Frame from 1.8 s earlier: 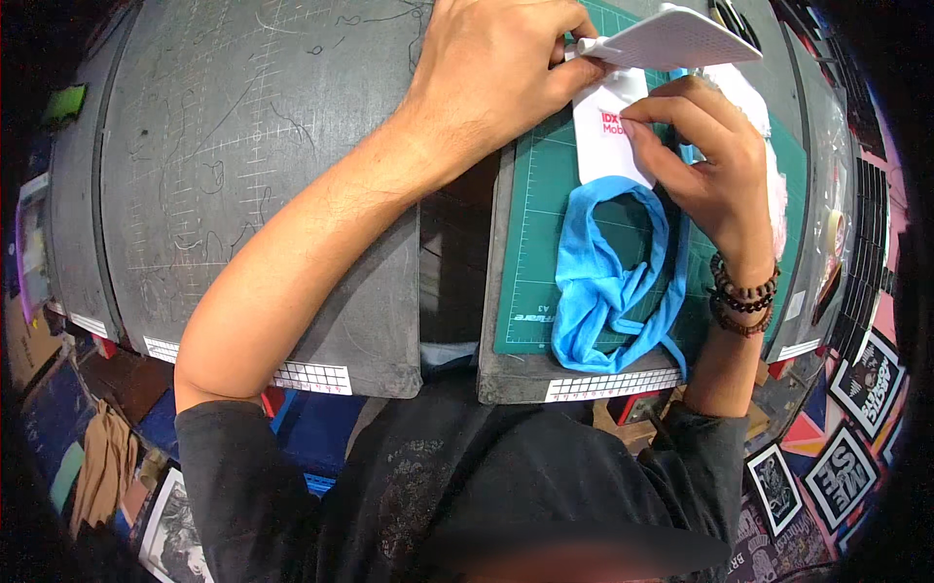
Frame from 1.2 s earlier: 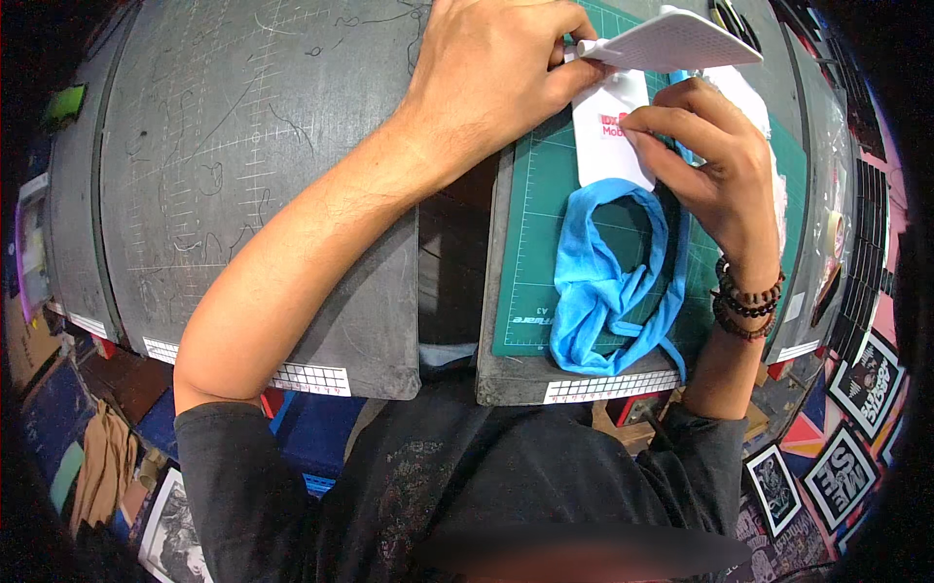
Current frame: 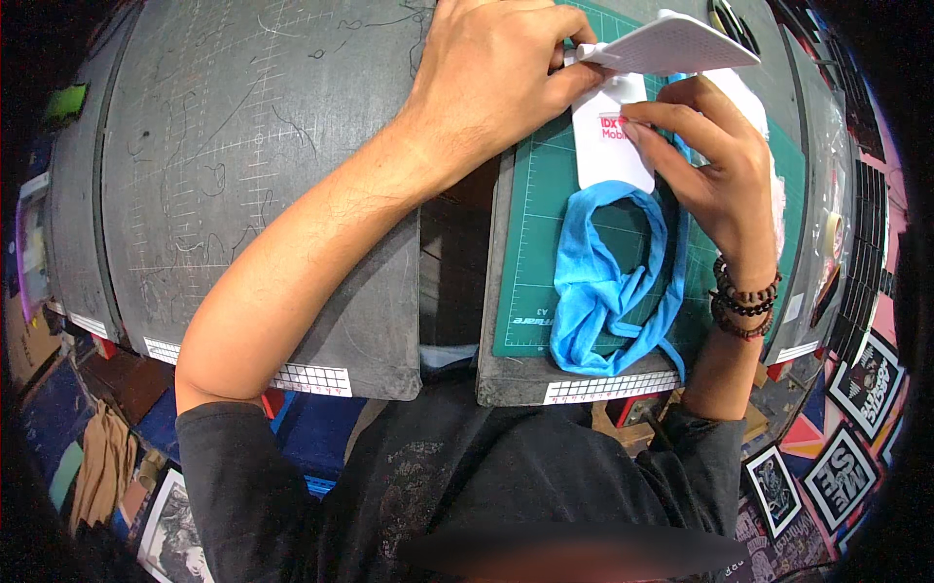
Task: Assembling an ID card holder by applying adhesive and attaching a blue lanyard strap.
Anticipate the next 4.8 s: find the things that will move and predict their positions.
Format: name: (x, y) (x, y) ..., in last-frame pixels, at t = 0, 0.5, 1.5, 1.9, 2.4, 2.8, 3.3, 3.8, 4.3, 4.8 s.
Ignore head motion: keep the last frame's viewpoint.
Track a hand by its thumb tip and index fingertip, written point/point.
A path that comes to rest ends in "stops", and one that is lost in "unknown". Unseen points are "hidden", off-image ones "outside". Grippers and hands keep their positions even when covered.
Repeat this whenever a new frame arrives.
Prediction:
right hand: (644, 131)/(643, 108) (672, 146)/(652, 124) (654, 144)/(631, 127) (663, 140)/(643, 119) (653, 139)/(646, 121) (683, 140)/(665, 116) (665, 142)/(645, 124) (688, 135)/(665, 106) (661, 140)/(657, 122) (660, 143)/(673, 129)

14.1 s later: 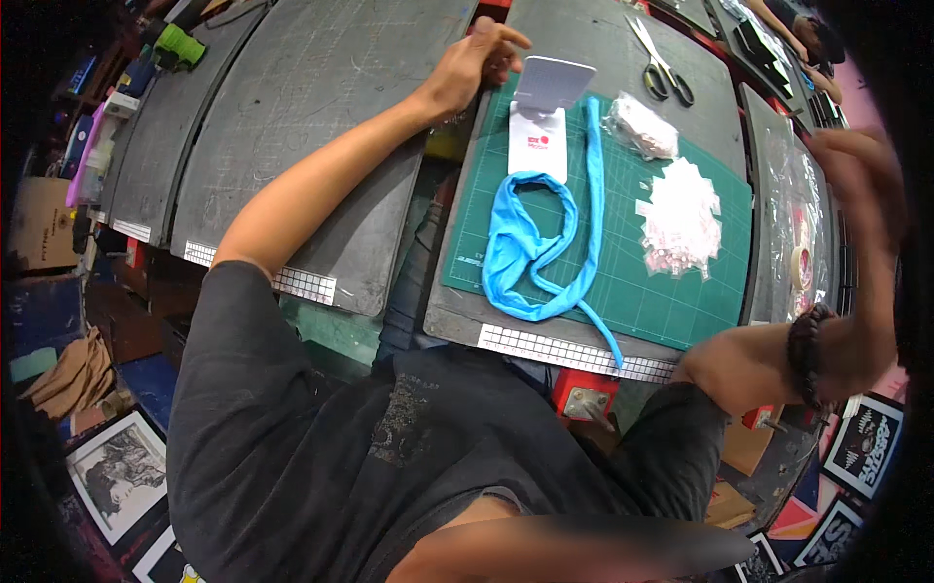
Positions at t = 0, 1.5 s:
left hand: (483, 20)/(525, 46) (549, 49)/(557, 97)

